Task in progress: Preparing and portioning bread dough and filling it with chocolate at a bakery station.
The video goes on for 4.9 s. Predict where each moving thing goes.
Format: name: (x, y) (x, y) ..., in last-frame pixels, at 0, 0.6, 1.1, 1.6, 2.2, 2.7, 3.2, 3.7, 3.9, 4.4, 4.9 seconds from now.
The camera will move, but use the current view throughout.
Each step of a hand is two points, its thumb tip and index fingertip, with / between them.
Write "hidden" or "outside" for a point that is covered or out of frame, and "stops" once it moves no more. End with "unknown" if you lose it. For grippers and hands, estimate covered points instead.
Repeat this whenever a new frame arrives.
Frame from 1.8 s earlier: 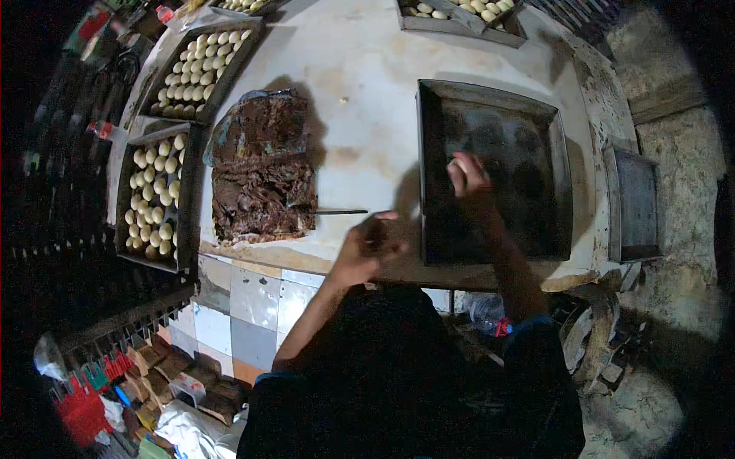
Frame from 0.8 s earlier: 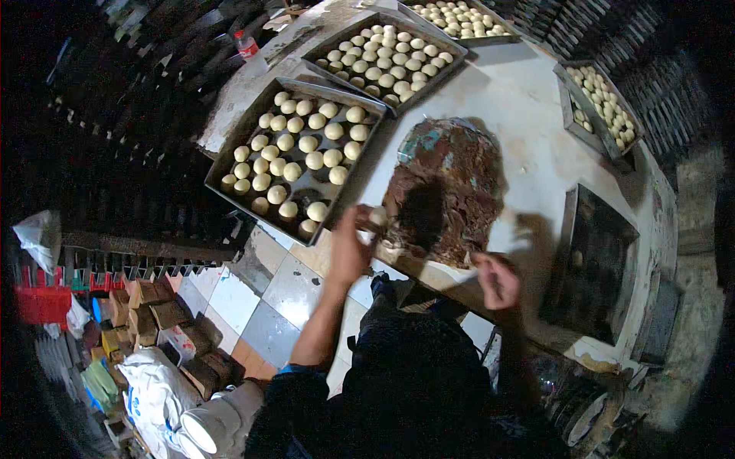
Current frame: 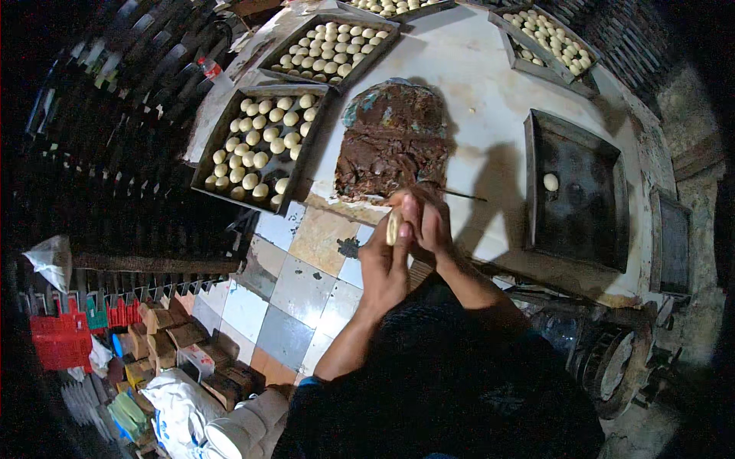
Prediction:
dough ball: (393, 227) (334, 249) (366, 206) (404, 189) (300, 225) (252, 308) (404, 261) (538, 222) (566, 215) (581, 195) (579, 189)
thin metal spatula: (462, 194) (453, 193) (438, 186) (443, 194) (467, 193) stops
left hand: (401, 230)/(407, 221) (329, 251)/(345, 237) (353, 215)/(361, 205) (379, 192)/(394, 190) (317, 250)/(304, 212) (288, 324)/(278, 282) (437, 290)/(383, 221) (537, 227)/(538, 228) (550, 230)/(549, 222) (433, 225)/(438, 207) (289, 191)/(281, 190)
right hand: (404, 206)/(398, 200) (471, 206)/(466, 189) (459, 197)/(448, 189) (459, 214)/(450, 194) (324, 244)/(319, 223) (281, 325)/(274, 304) (421, 284)/(424, 268) (550, 222)/(549, 205) (572, 211)/(561, 210) (555, 206)/(562, 195) (483, 180)/(482, 169)

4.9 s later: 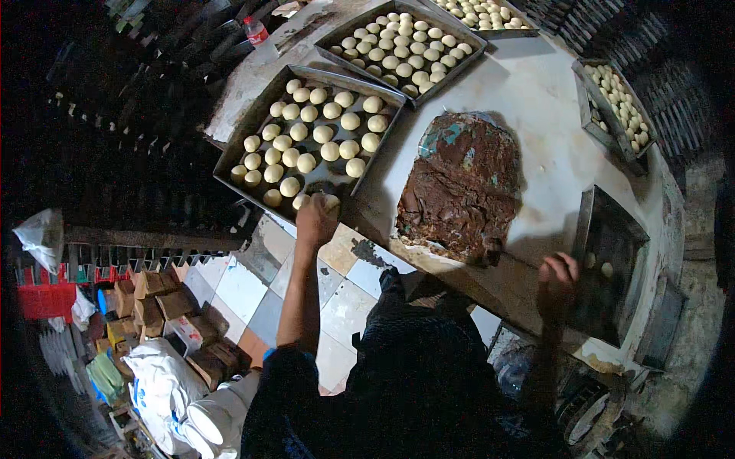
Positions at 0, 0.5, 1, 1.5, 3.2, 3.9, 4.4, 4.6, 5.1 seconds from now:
dough ball: (328, 203) (510, 277) (471, 314) (433, 336) (449, 245) (337, 388) (394, 419) (483, 394) (542, 312)
left hand: (338, 210)/(327, 205) (517, 294)/(505, 247) (486, 323)/(482, 308) (416, 334)/(435, 326) (437, 245)/(446, 236) (356, 390)/(344, 376) (366, 424)/(401, 406) (494, 408)/(477, 375) (549, 316)/(544, 305)
right hand: (548, 266)/(552, 257) (511, 299)/(524, 268) (487, 291)/(477, 280) (523, 259)/(528, 250) (493, 265)/(497, 248) (353, 397)/(357, 372) (408, 417)/(412, 402) (490, 404)/(499, 397) (585, 337)/(589, 321)

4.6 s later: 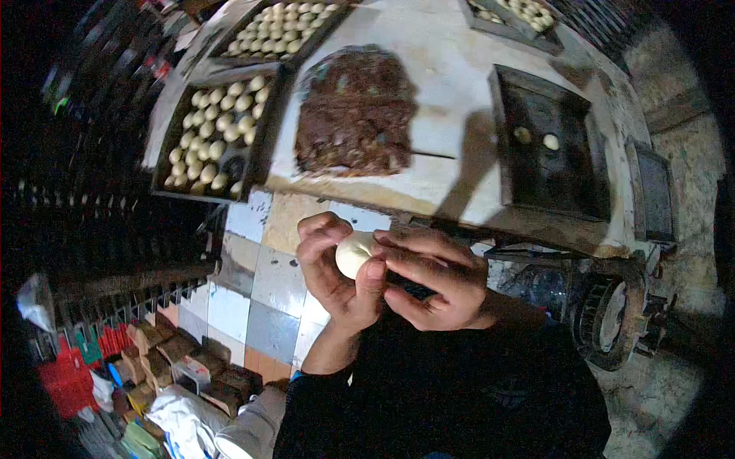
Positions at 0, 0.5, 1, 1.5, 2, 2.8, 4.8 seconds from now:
dough ball: (357, 255) (488, 198) (520, 170) (524, 173) stops
dough ball: (237, 188) (237, 188) (237, 188) (237, 188) (266, 170) (362, 201) (340, 161)
left hand: (387, 274)/(344, 233) (496, 201)/(487, 193) (485, 203)/(486, 177) (245, 194)/(233, 187) (284, 183)/(266, 167) (376, 203)/(372, 187) (346, 172)/(331, 154)
right hand: (398, 281)/(391, 259) (537, 196)/(533, 176) (515, 191)/(516, 169) (510, 162)/(514, 148) (403, 175)/(396, 163) (367, 177)/(364, 177) (367, 177)/(367, 152)

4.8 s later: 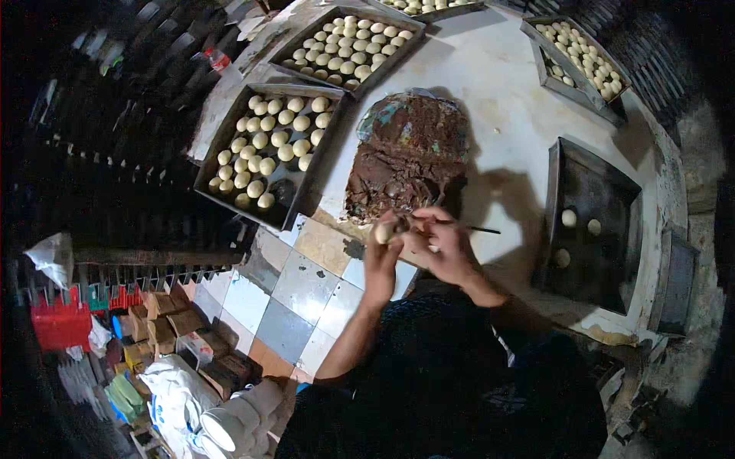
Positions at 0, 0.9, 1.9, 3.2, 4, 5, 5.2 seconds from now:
dough ball: (390, 229) (296, 371) (545, 245) (571, 175) stops
dough ball: (266, 201) (266, 201) (266, 201) (356, 201) (443, 315) (363, 247) (383, 228)
thin metal spatula: (479, 228) (479, 228) (479, 228) (479, 228) (479, 228) (469, 203) (461, 206)
left hand: (393, 239)/(382, 215) (295, 388)/(293, 355) (547, 234)/(555, 234) (363, 217)/(345, 195) (453, 311)/(446, 266) (354, 250)/(362, 232) (368, 231)/(376, 218)
right hand: (412, 245)/(417, 217) (304, 389)/(297, 378) (561, 248)/(561, 235) (440, 231)/(436, 222) (453, 288)/(445, 278) (483, 226)/(476, 209) (481, 221)/(474, 218)

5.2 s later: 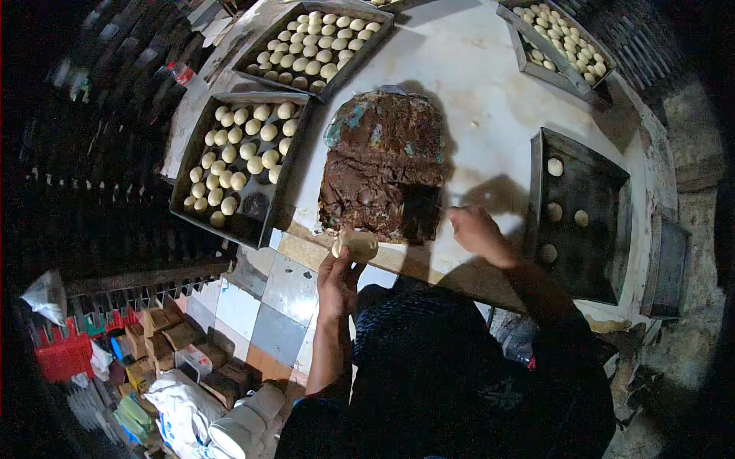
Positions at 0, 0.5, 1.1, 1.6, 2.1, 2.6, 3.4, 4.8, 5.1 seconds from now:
dough ball: (356, 246) (400, 231) (276, 321) (238, 404) (397, 415) (552, 258) (575, 178) (581, 180) (581, 180)
dough ball: (229, 205) (229, 205) (229, 205) (229, 205) (229, 205) hidden hidden (441, 276) (382, 286)
thin metal spatula: (439, 208) (429, 232) (456, 231) stops
left hand: (342, 249)/(349, 233) (374, 231)/(390, 226) (318, 308)/(289, 271) (297, 376)/(272, 365) (396, 384)/(386, 350) (545, 257)/(538, 256) (424, 243)/(415, 234) (465, 317)/(455, 285) (398, 339)/(397, 314)
right hand: (461, 222)/(453, 219) (448, 245)/(440, 232) (312, 303)/(311, 289) (280, 393)/(273, 378) (410, 383)/(414, 371) (580, 274)/(573, 264) (572, 189)/(579, 171) (480, 311)/(481, 286) (396, 306)/(391, 300)

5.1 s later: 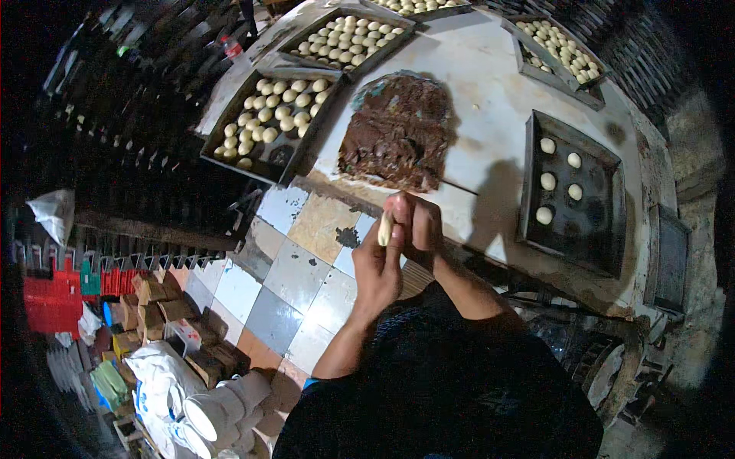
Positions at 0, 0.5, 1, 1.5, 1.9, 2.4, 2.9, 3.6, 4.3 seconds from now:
dough ball: (385, 228) (352, 253) (347, 206) (406, 183) (375, 186) (272, 267) (288, 289) (557, 229) (563, 228)
thin metal spatula: (457, 186) (457, 186) (437, 165) (430, 181) (459, 184) stops
left hand: (395, 233)/(395, 219) (331, 250)/(357, 239) (336, 202)/(337, 191) (384, 177)/(397, 176) (366, 188)/(369, 175) (274, 276)/(280, 239) (301, 299)/(306, 267) (576, 235)/(565, 222) (528, 239)/(533, 218)
right hand: (395, 206)/(391, 210) (447, 183)/(448, 172) (456, 179)/(445, 164) (446, 191)/(435, 183) (421, 190)/(420, 179) (292, 265)/(291, 242) (307, 302)/(307, 279) (552, 258)/(552, 249) (558, 237)/(564, 221)

